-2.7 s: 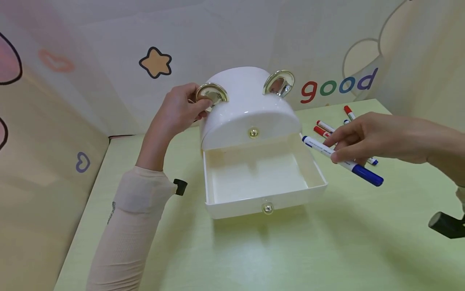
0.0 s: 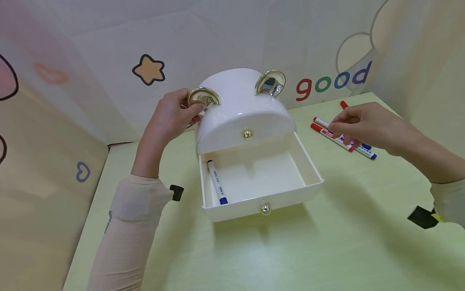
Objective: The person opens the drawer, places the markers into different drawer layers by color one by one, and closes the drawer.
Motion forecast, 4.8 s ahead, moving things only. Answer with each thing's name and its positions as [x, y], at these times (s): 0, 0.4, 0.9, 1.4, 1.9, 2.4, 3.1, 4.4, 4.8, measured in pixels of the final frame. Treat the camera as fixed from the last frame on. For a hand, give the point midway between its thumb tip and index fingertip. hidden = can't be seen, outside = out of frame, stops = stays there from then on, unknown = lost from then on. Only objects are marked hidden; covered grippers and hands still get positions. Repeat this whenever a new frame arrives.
double-ended blue marker: [361, 150] [361, 150] [361, 150] [361, 150] [361, 150] [346, 140] [345, 143] [355, 146] [352, 145]
right hand: [325, 130] [338, 125] [346, 124] [346, 133] [347, 140] [345, 142] [342, 147] [346, 145] [344, 143]

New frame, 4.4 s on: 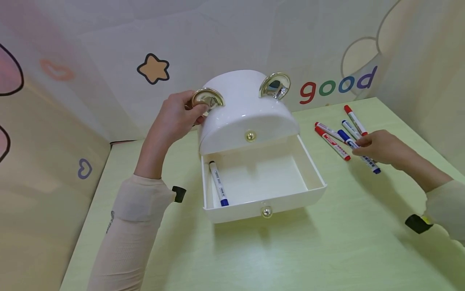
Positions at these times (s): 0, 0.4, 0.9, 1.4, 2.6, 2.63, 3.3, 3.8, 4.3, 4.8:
double-ended blue marker: [359, 151] [357, 150] [355, 149] [353, 154] [326, 167] [325, 167] [303, 164] [293, 162] [228, 181] [228, 181]
right hand: [349, 150] [347, 148] [343, 147] [339, 155] [312, 165] [311, 165] [292, 163] [283, 161] [283, 156] [302, 144]

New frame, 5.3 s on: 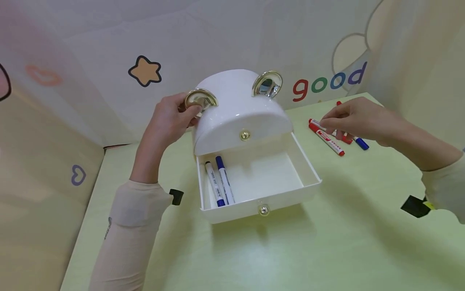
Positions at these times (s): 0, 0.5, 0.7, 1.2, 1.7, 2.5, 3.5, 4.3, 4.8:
right hand: [317, 127] [341, 116] [348, 117] [352, 126] [349, 132] [346, 136] [348, 132] [345, 132] [341, 135]

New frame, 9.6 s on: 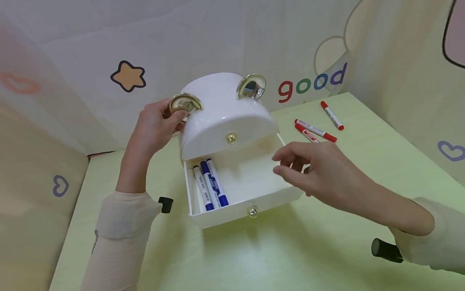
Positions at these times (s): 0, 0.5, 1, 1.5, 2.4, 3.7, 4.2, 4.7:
white middle drawer with gold knob: [244, 183] [244, 183] [244, 183] [245, 181] [244, 181] [238, 167] [233, 157] [234, 156]
right hand: [275, 168] [266, 201] [256, 213] [251, 214] [251, 213] [243, 180] [236, 164] [238, 168]

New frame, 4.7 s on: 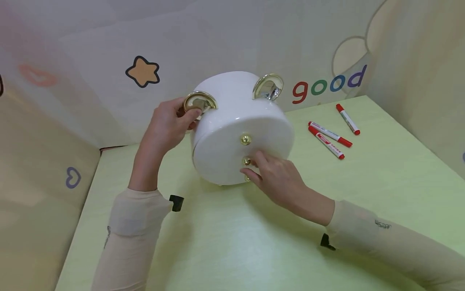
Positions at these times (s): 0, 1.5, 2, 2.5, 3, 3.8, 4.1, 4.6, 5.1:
white rounded bottom drawer with gold knob: [240, 178] [242, 177] [243, 177] [248, 179] [254, 194] [255, 200] stops
right hand: [250, 169] [246, 178] [246, 178] [249, 188] [259, 215] [260, 230] [261, 230] [278, 223] [307, 174]

